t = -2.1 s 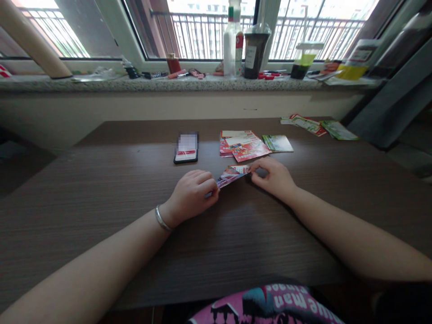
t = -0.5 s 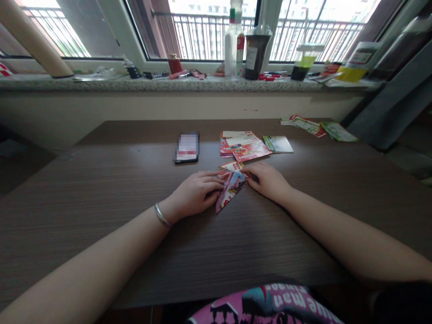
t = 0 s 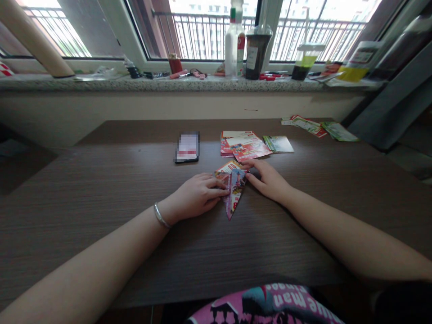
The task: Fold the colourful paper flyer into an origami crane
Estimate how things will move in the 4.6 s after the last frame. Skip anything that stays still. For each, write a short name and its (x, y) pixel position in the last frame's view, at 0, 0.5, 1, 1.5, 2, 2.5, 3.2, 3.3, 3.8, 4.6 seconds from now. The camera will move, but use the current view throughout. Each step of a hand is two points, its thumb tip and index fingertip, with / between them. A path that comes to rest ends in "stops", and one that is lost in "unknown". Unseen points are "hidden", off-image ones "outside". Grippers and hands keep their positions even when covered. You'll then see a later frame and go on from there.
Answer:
colourful folded paper flyer: (233, 186) (233, 186) (232, 191) (234, 194) (233, 184) (233, 184) (231, 177) stops
left hand: (220, 197)/(231, 196) (220, 198)/(229, 193) (224, 196)/(227, 191) (220, 189)/(224, 171) (215, 186)/(221, 182) (212, 186)/(214, 183) (207, 187)/(206, 188) (206, 187)/(205, 188) (211, 185)/(203, 189) (216, 189)/(232, 187)
right hand: (246, 175)/(241, 165) (250, 176)/(251, 182) (245, 187)/(234, 190) (243, 192)/(233, 192) (246, 187)/(239, 180) (253, 191)/(246, 184) (256, 184)/(252, 185) (256, 184)/(253, 185) (248, 179)/(251, 180) (244, 187)/(232, 188)

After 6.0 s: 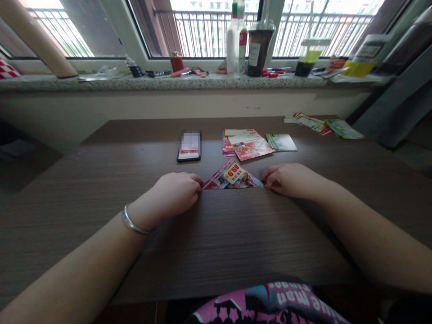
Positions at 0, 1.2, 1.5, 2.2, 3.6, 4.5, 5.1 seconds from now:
colourful folded paper flyer: (233, 177) (235, 168) (234, 174) (231, 173) (231, 176) stops
left hand: (197, 191)/(202, 192) (218, 178)/(220, 176) (219, 184)/(226, 181) (231, 204)/(231, 191) (224, 187)/(220, 189) (222, 183)/(220, 186) (221, 184)/(217, 186)
right hand: (272, 186)/(269, 192) (259, 176)/(255, 176) (255, 180)/(253, 181) (251, 187)/(249, 187) (250, 189)/(241, 187) stops

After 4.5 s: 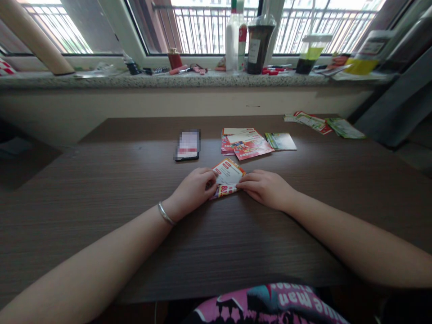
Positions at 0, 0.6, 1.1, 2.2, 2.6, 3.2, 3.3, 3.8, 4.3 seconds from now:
left hand: (217, 184)/(215, 188) (217, 185)/(212, 188) (217, 186)/(212, 188) (222, 192)/(230, 186) (222, 192)/(228, 187) (221, 191)/(228, 184) stops
right hand: (245, 190)/(237, 189) (244, 190)/(236, 189) (244, 190)/(236, 188) (244, 185)/(237, 185) (245, 186)/(237, 185) (245, 183)/(240, 183) (245, 183)/(240, 183) (247, 183)/(241, 183) (249, 184)/(246, 184)

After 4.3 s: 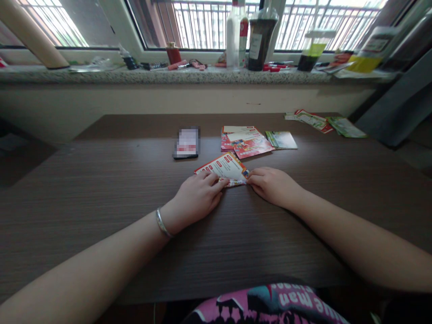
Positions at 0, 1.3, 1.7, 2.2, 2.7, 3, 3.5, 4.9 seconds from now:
left hand: (223, 192)/(229, 182) (228, 196)/(234, 183) (229, 198)/(237, 184) (228, 198)/(236, 184) (229, 198)/(236, 183) (229, 198)/(237, 185) stops
right hand: (251, 184)/(247, 184) (252, 184)/(241, 184) (254, 183)/(246, 184) (256, 182)/(249, 182) (249, 189)/(240, 186) (250, 189)/(241, 186) (255, 189)/(248, 188) (264, 180)/(260, 181)

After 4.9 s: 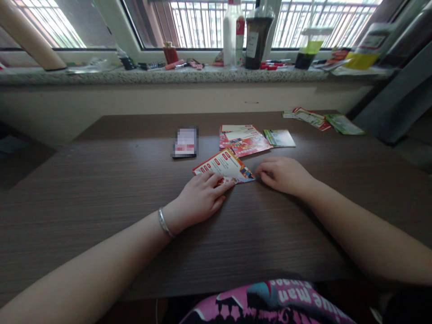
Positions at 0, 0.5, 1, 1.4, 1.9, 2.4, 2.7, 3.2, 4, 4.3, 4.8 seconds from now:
left hand: (225, 196)/(235, 183) (226, 196)/(235, 183) (224, 195)/(236, 183) (213, 195)/(229, 183) (200, 192)/(214, 190) (198, 190)/(208, 193) (196, 190)/(211, 191) (218, 195)/(231, 184) (214, 192)/(222, 187) (207, 191)/(219, 188) (199, 190)/(208, 191)
right hand: (261, 176)/(257, 178) (248, 187)/(239, 185) (244, 188)/(240, 187) (245, 188)/(240, 186) (245, 188)/(240, 186) (246, 188)/(240, 186) (247, 188)/(245, 186) (245, 190)/(232, 185) (257, 189)/(244, 186) (261, 186)/(255, 191) (269, 184)/(268, 193)

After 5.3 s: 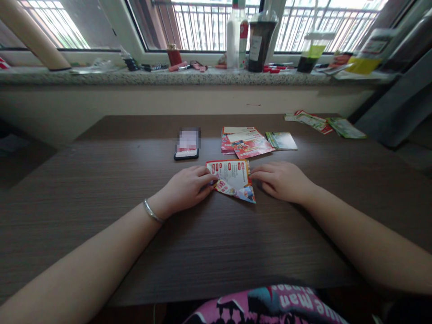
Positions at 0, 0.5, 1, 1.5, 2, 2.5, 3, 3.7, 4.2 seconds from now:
colourful folded paper flyer: (233, 179) (228, 189) (230, 188) (232, 186) (237, 182) (243, 179) (251, 178) (252, 177) (248, 177)
left hand: (214, 187)/(219, 180) (217, 190)/(219, 182) (217, 196)/(225, 177) (220, 200)/(228, 180) (222, 193)/(225, 190) (220, 197)/(230, 192) (220, 204)/(238, 189) (222, 206)/(239, 190) (225, 208)/(243, 190)
right hand: (262, 182)/(250, 179) (253, 189)/(241, 182) (253, 197)/(242, 189) (253, 200)/(244, 196) (252, 195)/(250, 195) (254, 185)/(254, 186) (257, 176)/(262, 182) (260, 172)/(263, 174) (250, 184)/(250, 183)

